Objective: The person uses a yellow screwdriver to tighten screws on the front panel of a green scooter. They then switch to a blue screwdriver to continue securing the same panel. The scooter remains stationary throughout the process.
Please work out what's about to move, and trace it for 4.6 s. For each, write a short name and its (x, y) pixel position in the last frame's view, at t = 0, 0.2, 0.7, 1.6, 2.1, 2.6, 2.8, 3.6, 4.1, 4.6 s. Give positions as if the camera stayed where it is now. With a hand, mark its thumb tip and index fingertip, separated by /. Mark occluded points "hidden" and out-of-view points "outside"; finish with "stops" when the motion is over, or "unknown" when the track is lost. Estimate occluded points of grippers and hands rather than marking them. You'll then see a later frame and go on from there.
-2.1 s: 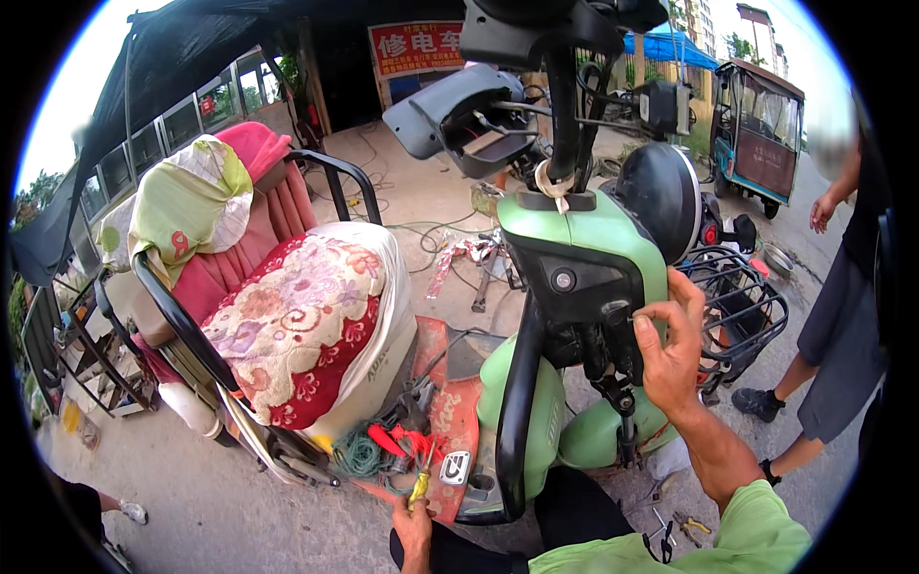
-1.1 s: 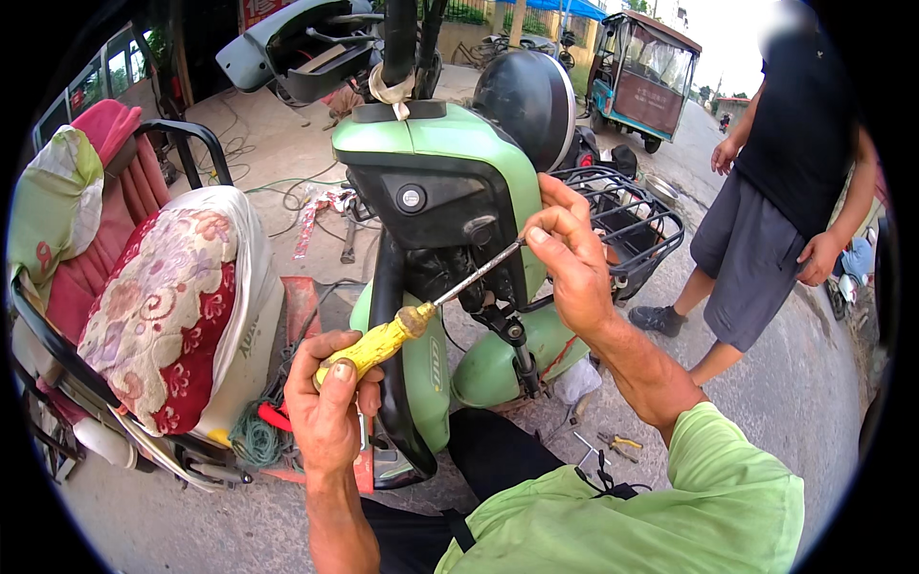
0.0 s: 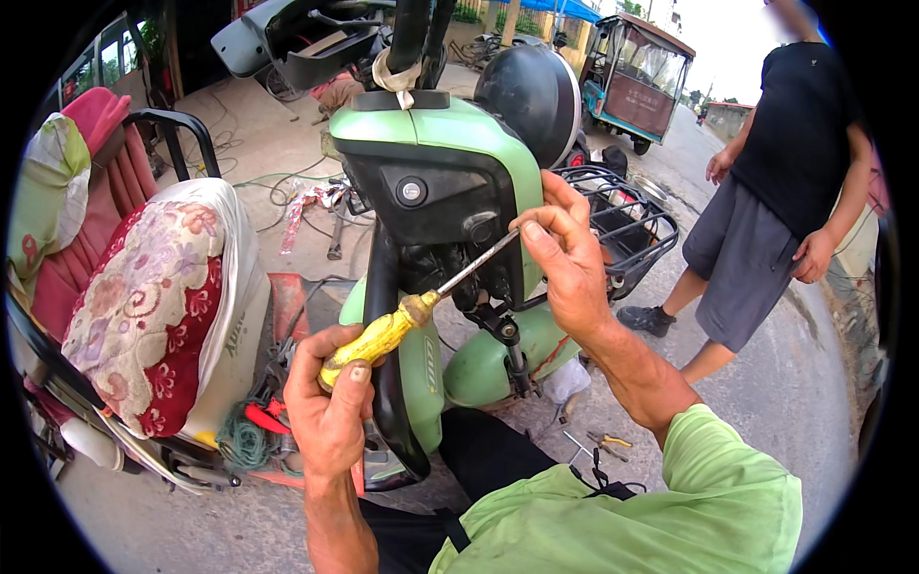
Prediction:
yellow-handled screwdriver: (406, 316) (407, 314) (399, 310) (382, 272) (388, 262) (385, 255) (387, 253) (361, 251) (330, 265) (336, 276)
small metal screw: (517, 230) (516, 230) (511, 215) (466, 185) (460, 189) (441, 199) (437, 202) (384, 223) (338, 246) (357, 260)
left hand: (361, 363)/(351, 332) (360, 360)/(353, 330) (351, 358)/(345, 328) (339, 316)/(340, 291) (347, 304)/(347, 279) (346, 291)/(347, 264) (347, 282)/(351, 258) (331, 281)/(311, 253) (323, 286)/(298, 245) (337, 296)/(295, 260)
right hand: (527, 230)/(516, 226) (522, 233)/(512, 227) (521, 237)/(517, 224) (543, 245)/(529, 219) (547, 249)/(536, 228) (544, 254)/(539, 237) (558, 243)/(548, 196) (556, 235)/(555, 159) (551, 240)/(558, 157) (554, 259)/(558, 166)

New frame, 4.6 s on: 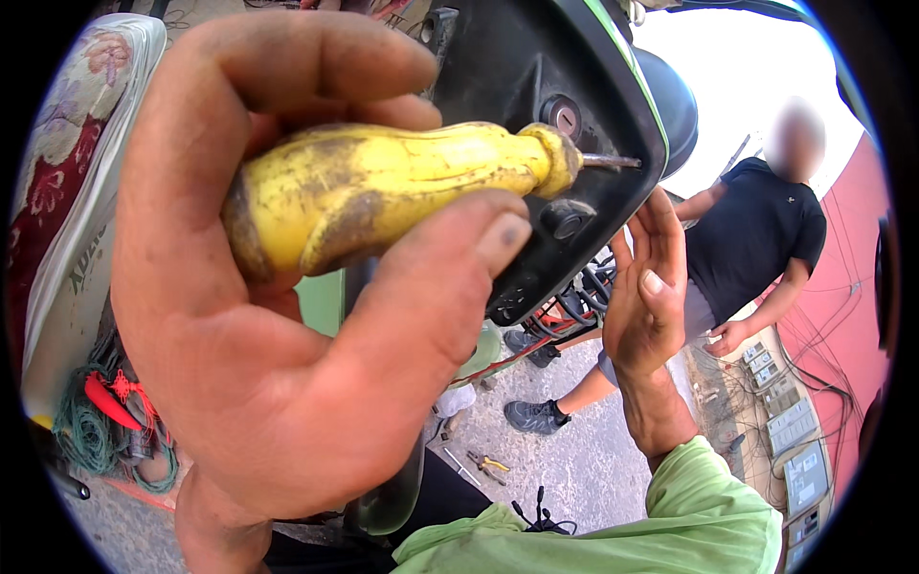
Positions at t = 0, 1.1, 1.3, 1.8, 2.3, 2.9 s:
right hand: (656, 279)/(649, 185) (762, 388)/(748, 221) unknown

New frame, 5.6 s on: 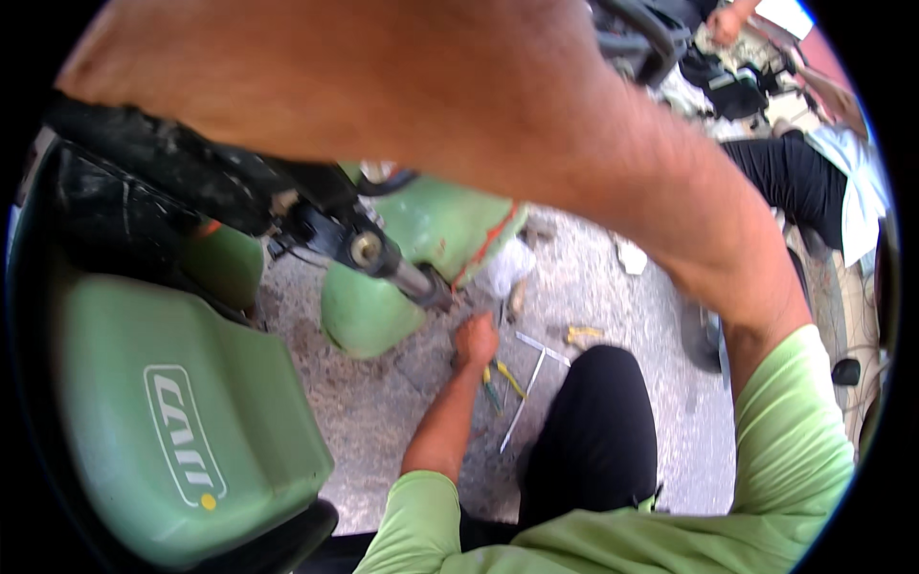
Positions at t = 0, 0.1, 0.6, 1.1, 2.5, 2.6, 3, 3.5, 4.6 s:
left hand: (501, 322)/(500, 319) (500, 324)/(500, 320) (501, 321)/(502, 320) (456, 345)/(451, 339) unknown

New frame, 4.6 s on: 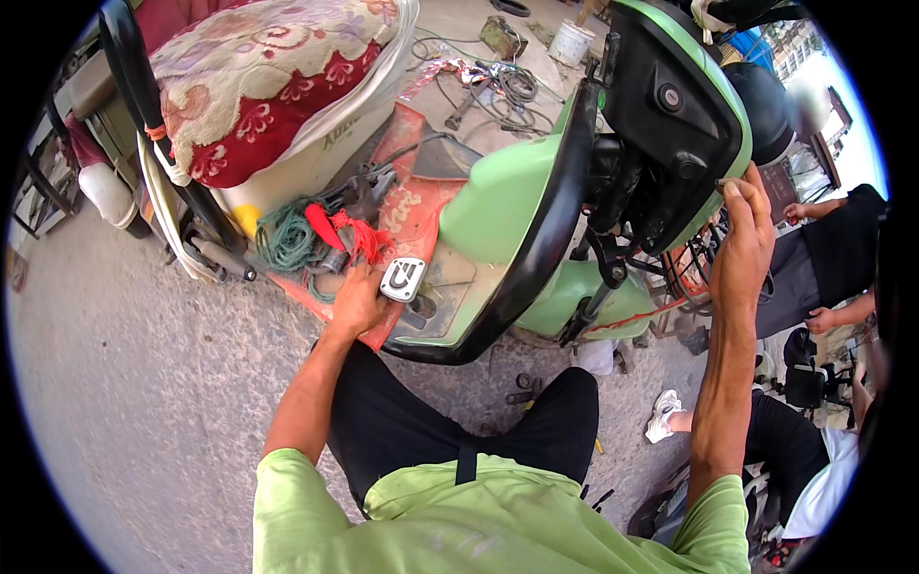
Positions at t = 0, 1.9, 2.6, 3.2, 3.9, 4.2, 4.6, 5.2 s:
yellow-handled screwdriver: hidden hidden (622, 206) (618, 197) (605, 154) (603, 144) (611, 142) (615, 134)
small metal screw: (721, 185) (717, 203) (717, 190) (719, 179) (719, 132) (703, 121) (689, 113) (675, 101)
right hand: (733, 189)/(720, 181) (729, 202)/(714, 198) (730, 196)/(713, 186) (729, 200)/(716, 184) (711, 160)/(750, 151) (716, 159)/(755, 154) (723, 160)/(759, 158) (726, 162)/(760, 158)

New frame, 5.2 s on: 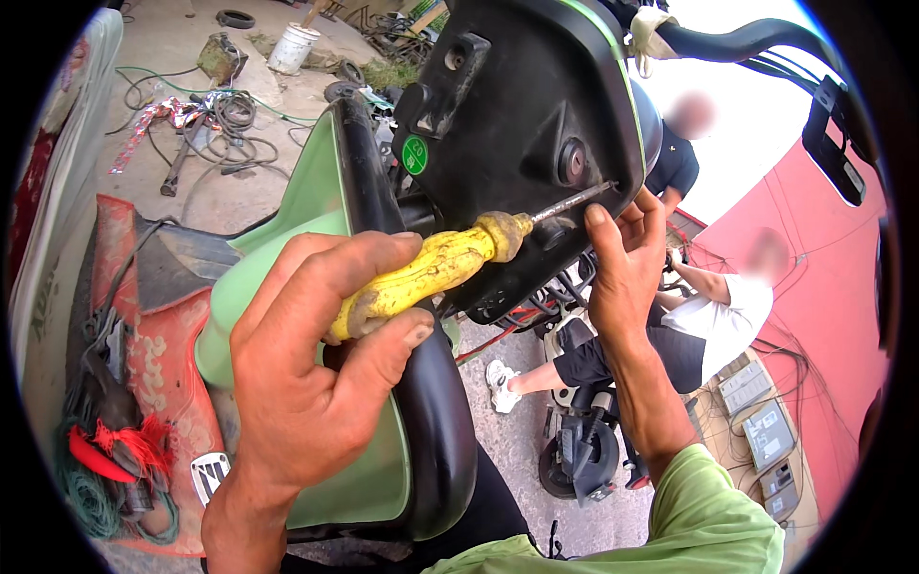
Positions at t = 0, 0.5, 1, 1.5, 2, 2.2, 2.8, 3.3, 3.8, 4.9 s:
yellow-handled screwdriver: (484, 243) (481, 235) (482, 226) (493, 218) (515, 207) (527, 217) (560, 205) (568, 187) (558, 177) (531, 217)
small metal screw: (612, 184) (592, 179) (586, 170) (580, 166) (585, 156) (599, 163) (651, 175) (668, 184) (665, 187) (652, 187)
left hand: (406, 328)/(396, 253) (408, 315)/(405, 239) (412, 303)/(411, 227) (414, 294)/(424, 218) (443, 281)/(460, 202) (454, 291)/(473, 223) (454, 263)/(513, 199) (495, 212)/(540, 106) (507, 185)/(511, 116) (464, 252)/(463, 199)

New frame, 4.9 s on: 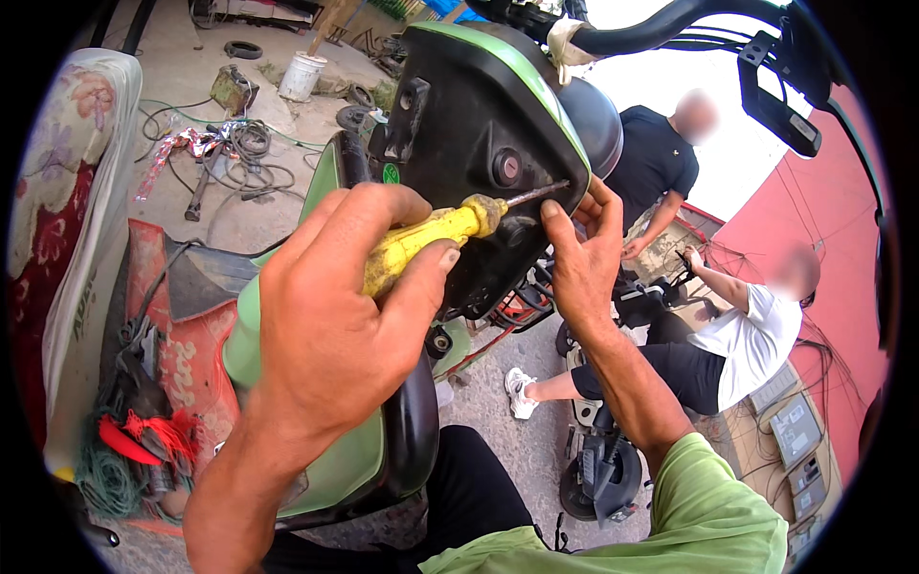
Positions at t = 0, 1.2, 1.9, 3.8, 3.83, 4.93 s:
yellow-handled screwdriver: (465, 221) (496, 219) (484, 218) (489, 197) (484, 197) (515, 193)
small metal screw: (566, 184) (595, 188) (592, 190) (592, 189) (589, 188) (616, 196)
left hand: (418, 251)/(412, 213) (445, 253)/(458, 212) (426, 232)/(414, 215) (418, 184)/(383, 157) (412, 184)/(382, 151) (443, 190)/(423, 98)
right hand: (548, 205)/(580, 176) (543, 203)/(578, 179) (548, 192)/(582, 181) (532, 193)/(579, 182) stops

